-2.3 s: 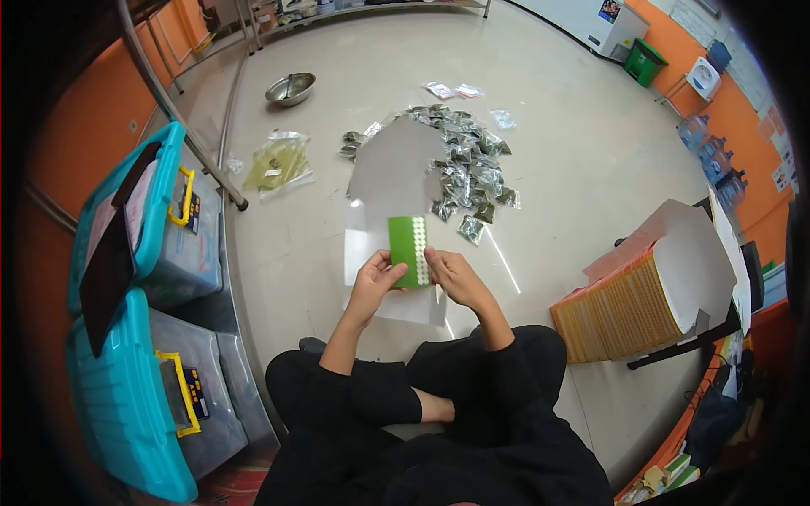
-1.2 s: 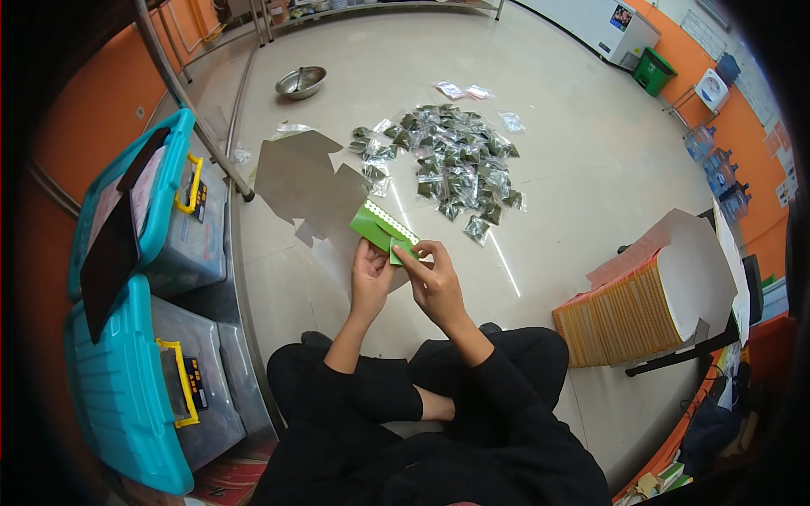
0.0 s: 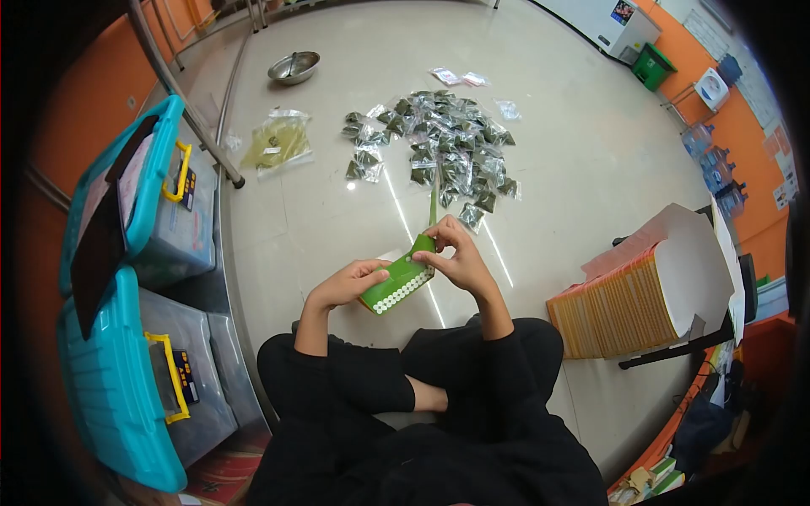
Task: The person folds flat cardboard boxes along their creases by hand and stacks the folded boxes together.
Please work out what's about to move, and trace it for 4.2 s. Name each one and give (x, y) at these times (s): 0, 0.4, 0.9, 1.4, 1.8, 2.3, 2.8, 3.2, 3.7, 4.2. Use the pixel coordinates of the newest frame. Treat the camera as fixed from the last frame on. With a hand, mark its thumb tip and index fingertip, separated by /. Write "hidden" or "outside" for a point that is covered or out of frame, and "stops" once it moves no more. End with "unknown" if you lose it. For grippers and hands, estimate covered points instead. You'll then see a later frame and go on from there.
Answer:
folded printed cardboard box: (402, 272) (392, 265) (396, 294) (387, 298) (381, 299) (392, 270) (374, 211) (396, 197) (457, 238) (461, 240)
left hand: (384, 271)/(397, 269) (392, 280)/(396, 288) (393, 289)/(400, 289) (394, 291)/(400, 253) (389, 288)/(395, 250) (361, 238)/(357, 231) (297, 214)/(318, 212) (377, 243)/(298, 221) (402, 253)/(407, 232) (399, 254)/(409, 226)
right hand: (416, 256)/(424, 241) (409, 270)/(417, 256) (400, 279)/(404, 272) (398, 265)/(402, 263) (391, 273)/(393, 270) (384, 311)/(386, 269) (418, 259)/(418, 232) (398, 263)/(393, 236) (428, 238)/(425, 225) (416, 246)/(415, 232)

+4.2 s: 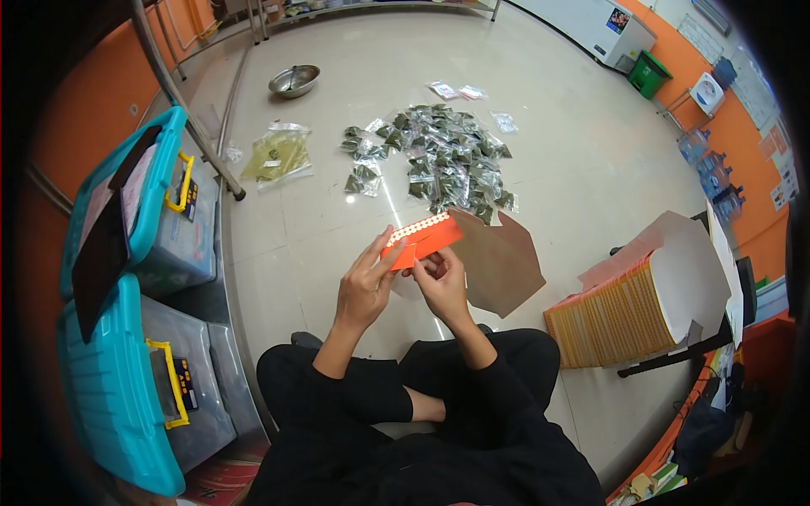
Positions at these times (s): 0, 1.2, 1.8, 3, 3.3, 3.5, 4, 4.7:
folded printed cardboard box: (456, 253) (420, 239) (464, 238) (697, 280) (690, 281) (689, 280) (702, 277) (687, 274)
left hand: (395, 266)/(404, 240) (388, 282)/(371, 226) (426, 273)/(401, 212) (657, 254)/(658, 244) (655, 248)/(659, 240) (653, 244)/(659, 237) (710, 314)/(699, 295) (696, 320)/(695, 311)
right hand: (411, 259)/(410, 245) (419, 248)/(428, 246) (433, 257)/(438, 242) (702, 349)/(712, 338) (694, 346)/(702, 338) (690, 346)/(698, 341) (686, 349)/(691, 347) (687, 349)/(699, 337)

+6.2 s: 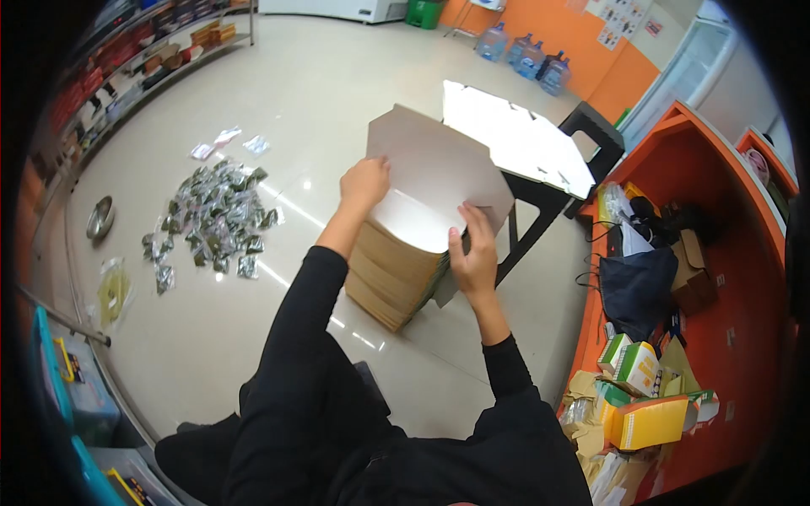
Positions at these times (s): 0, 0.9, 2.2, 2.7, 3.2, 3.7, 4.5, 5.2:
bunch of flat cardboard box blanks: (516, 137) (539, 84) (151, 304) (163, 301) (189, 335) (176, 312) (184, 311) (150, 281)
left hand: (383, 163)/(381, 159) (185, 372)/(189, 363) (145, 366)/(136, 346) (158, 358)/(150, 348) (159, 353)/(152, 347) (159, 353)/(142, 348) (165, 351)/(153, 347) (127, 348)/(138, 332)
right hand: (454, 230)/(464, 212) (576, 110)/(575, 96) (189, 289)/(187, 291) (198, 306)/(198, 289) (206, 310)/(208, 302) (209, 309)/(209, 300) (214, 309)/(214, 302) (178, 313)/(181, 310)

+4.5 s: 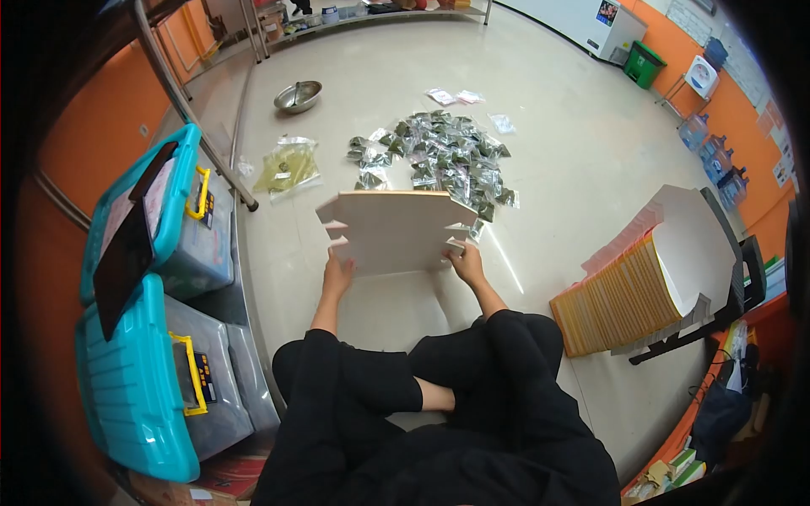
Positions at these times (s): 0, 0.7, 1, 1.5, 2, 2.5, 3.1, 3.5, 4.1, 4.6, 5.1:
bunch of flat cardboard box blanks: (397, 231) (405, 184) (391, 208) (379, 191) (394, 233) (391, 228) (395, 234) (396, 235) (397, 258) (384, 216) (337, 285)
left hand: (348, 256)/(332, 244) (329, 231)/(347, 223) (338, 232)/(348, 225) (311, 233)/(312, 220) (326, 243)/(325, 231) (333, 239)/(328, 234) (338, 245)/(321, 224) (341, 245)/(323, 227) (345, 261)/(338, 248) (324, 227)/(312, 218) (226, 222)/(244, 180)
right hand: (443, 250)/(444, 243) (439, 236)/(437, 234) (426, 246)/(421, 241) (460, 223)/(470, 219) (473, 231)/(475, 221) (450, 234)/(453, 223) (450, 240)/(454, 226) (447, 243)/(452, 229) (444, 248)/(450, 241) (449, 238)/(451, 228) (430, 350)/(424, 347)

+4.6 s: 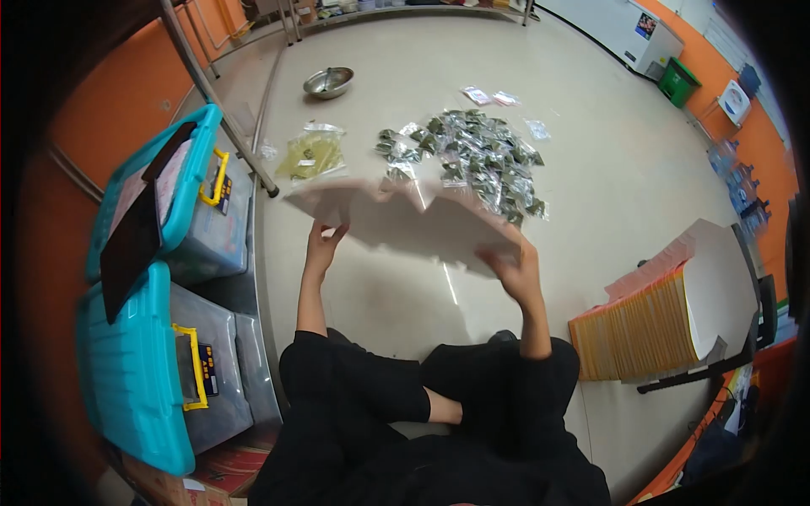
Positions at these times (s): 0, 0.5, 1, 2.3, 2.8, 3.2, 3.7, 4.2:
bunch of flat cardboard box blanks: (411, 221) (356, 303) (354, 302) (428, 239) (427, 244) (394, 255) (383, 256) (440, 283)
left hand: (345, 226)/(334, 214) (238, 218)/(261, 172) (253, 216)/(264, 172) (375, 246)/(369, 229) (375, 244)/(369, 242) (372, 247)/(368, 248) (388, 259)/(383, 259) (396, 263)/(391, 258)
right hand: (480, 255)/(484, 245) (450, 384)/(445, 382) (454, 382)/(448, 378) (482, 251)/(488, 238) (477, 253)/(483, 246) (427, 282)/(431, 272) (392, 298)/(392, 292) (476, 283)/(480, 281)

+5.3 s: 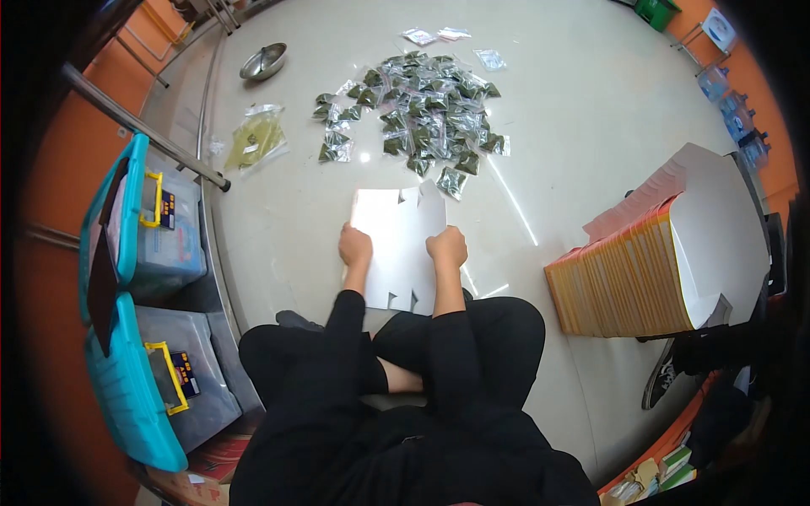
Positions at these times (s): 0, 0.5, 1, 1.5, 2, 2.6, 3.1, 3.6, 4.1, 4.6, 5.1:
bunch of flat cardboard box blanks: (399, 248) (379, 247) (369, 248) (361, 249) (375, 247) (369, 246) (353, 251) (341, 252) (341, 250) (347, 236) (357, 235)
left hand: (360, 231)/(346, 224) (353, 261)/(362, 232) (362, 253)/(371, 235) (363, 264)/(351, 240) (353, 263)/(371, 241) (352, 264)/(366, 241) (354, 262)/(365, 243) (353, 269)/(362, 244) (359, 269)/(361, 253) (313, 240)/(298, 222) (327, 258)/(317, 250)
right hand: (433, 238)/(438, 233) (428, 228)/(437, 221) (399, 217)/(409, 213) (359, 229)/(369, 224) (406, 227)/(423, 220) (399, 224)/(412, 228) (362, 242)/(377, 244) (334, 247)/(353, 249) (323, 255)/(334, 252) (373, 204)/(385, 198) (362, 181)/(368, 166)

